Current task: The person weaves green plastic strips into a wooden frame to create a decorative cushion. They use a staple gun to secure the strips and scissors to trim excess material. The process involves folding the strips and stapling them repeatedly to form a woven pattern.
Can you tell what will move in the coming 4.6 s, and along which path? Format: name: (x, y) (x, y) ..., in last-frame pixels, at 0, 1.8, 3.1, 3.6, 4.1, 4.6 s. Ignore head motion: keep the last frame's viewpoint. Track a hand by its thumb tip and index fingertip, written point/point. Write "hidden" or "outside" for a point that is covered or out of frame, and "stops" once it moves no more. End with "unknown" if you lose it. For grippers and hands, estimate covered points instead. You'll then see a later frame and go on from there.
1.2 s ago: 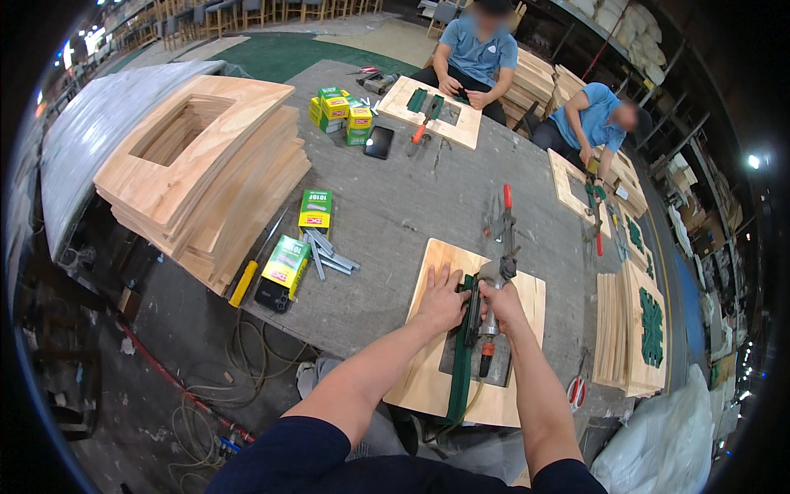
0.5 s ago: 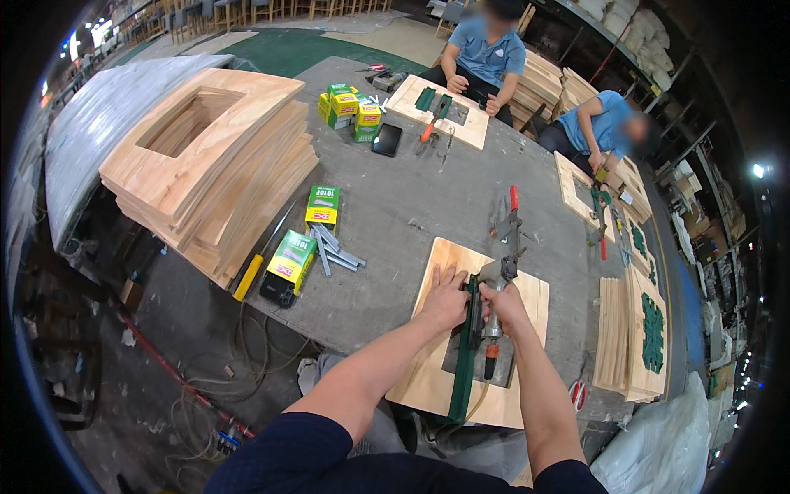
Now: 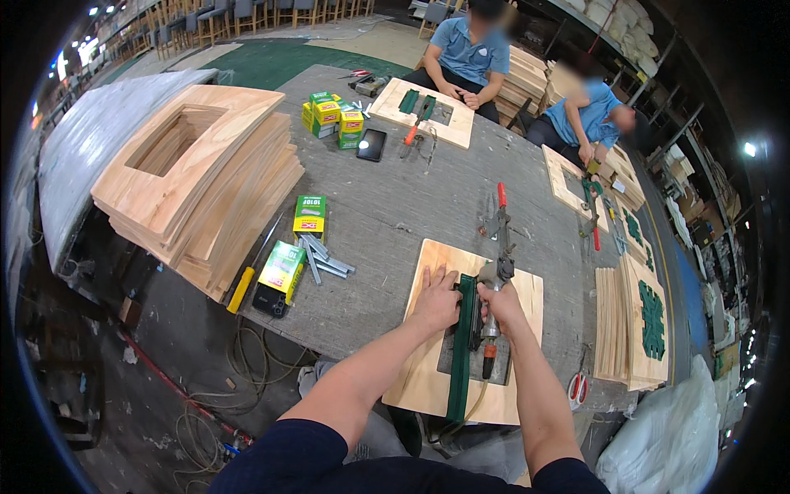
pneumatic staple gun: (490, 306) (544, 348) stops
long green webbing strip: (460, 356) (449, 381) (445, 384) (442, 385) (441, 372) (432, 364)
left hand: (456, 308)/(459, 297) (421, 466)/(414, 460) (418, 408)/(454, 397) (418, 409)/(454, 400) (415, 451)/(436, 430) (428, 419)/(423, 404)
right hand: (480, 285)/(483, 286) (449, 383)/(436, 390) (437, 419)/(425, 429) (430, 421)/(420, 432) (417, 418)/(413, 415) (411, 419)/(408, 412)

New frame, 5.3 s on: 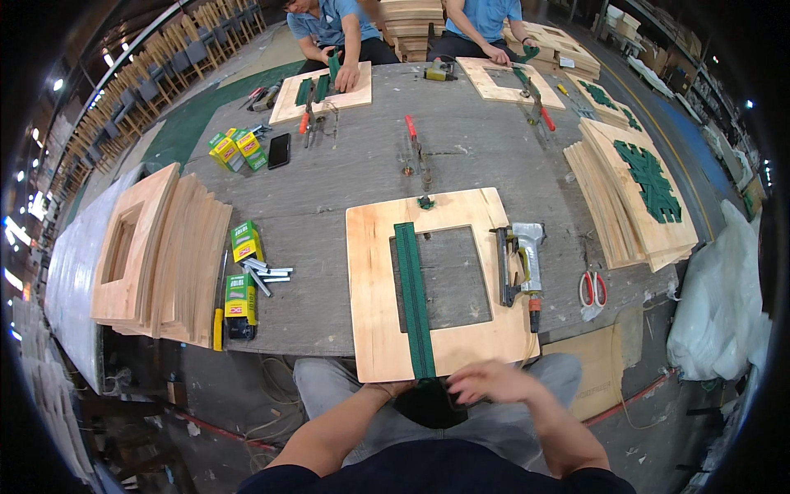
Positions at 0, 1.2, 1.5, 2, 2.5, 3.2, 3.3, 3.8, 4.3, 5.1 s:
pneumatic staple gun: (525, 262) (468, 368) (455, 370) (443, 375) (440, 375) (426, 378) (430, 377) (465, 383) (450, 379) (431, 378)
long green webbing strip: (417, 324) (430, 318) (431, 317) (430, 318) (428, 318) (438, 311) (435, 310) (425, 342) (419, 316) (418, 317)
left hand: (420, 371)/(414, 364) (416, 341)/(433, 332) (421, 339)/(437, 330) (410, 336)/(426, 334) (419, 342)/(434, 339) (434, 361)/(434, 347) (435, 361)/(434, 348) (434, 392)/(439, 399) (419, 295)/(427, 313) (421, 294)/(429, 310)
right hand: (467, 377)/(460, 372) (453, 347)/(458, 344) (441, 353)/(445, 349) (434, 361)/(437, 364) (432, 361)/(437, 367) (420, 366)/(425, 369) (423, 366)/(428, 367) (462, 362)/(466, 360) (440, 354)/(446, 357) (424, 357)/(434, 358)

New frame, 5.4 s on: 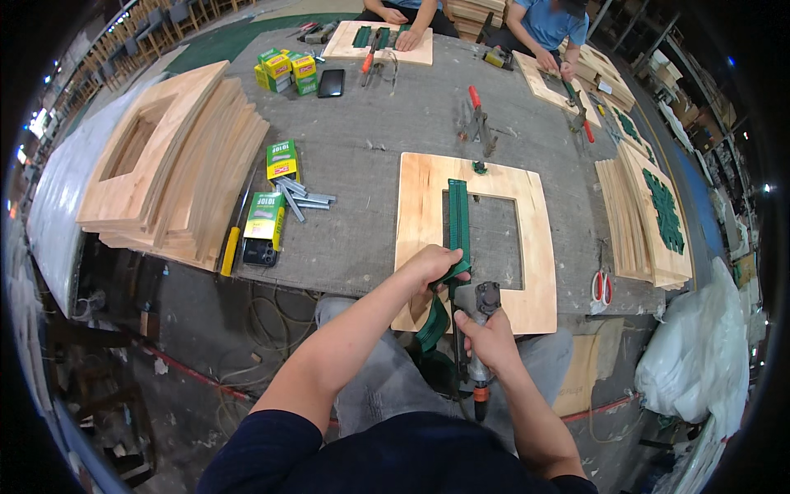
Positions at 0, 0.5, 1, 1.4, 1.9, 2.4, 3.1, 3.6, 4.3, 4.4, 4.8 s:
pneumatic staple gun: (475, 330) (545, 320) (554, 276) (554, 274) (554, 274) (554, 274) (554, 274) (554, 274) (573, 267) (579, 265) (593, 268)
long green webbing strip: (454, 272) (456, 275) (449, 294) (444, 292) (443, 303) (446, 285) (450, 291) (443, 332) (433, 323) (449, 329) (535, 282)
red and white scissors: (601, 280) (601, 280) (601, 280) (603, 259) (605, 271) (507, 305) (487, 304) (591, 277) (603, 288) stops
left hand: (462, 249)/(464, 269) (464, 264)/(455, 279) (449, 339)/(443, 335) (418, 311)/(429, 331) (434, 323)/(438, 339) (450, 251)/(454, 266) (459, 260)/(461, 273) (440, 296)/(451, 291) (419, 294)/(424, 272) (430, 295)/(437, 271) (528, 265)/(535, 240)
right hand: (458, 312)/(463, 315) (547, 289)/(540, 295) (545, 248)/(549, 265) (591, 264)/(597, 268) (600, 269)/(611, 256) (502, 321)/(508, 290) (476, 308)/(475, 285) (586, 275)/(595, 267) (566, 269)/(582, 262) (576, 266)/(592, 260) (513, 327)/(516, 287)

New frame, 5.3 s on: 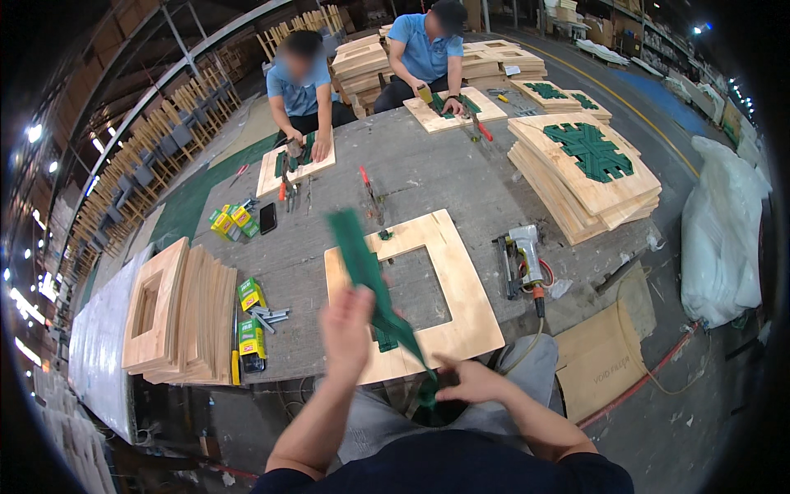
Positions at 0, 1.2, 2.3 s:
long green webbing strip: (380, 303) (431, 364) (444, 360)
left hand: (364, 291)/(374, 279) (434, 356)/(433, 360) (441, 357)/(436, 351)
right hand: (438, 389)/(431, 360) (446, 358)/(444, 349) (455, 352)/(454, 347)

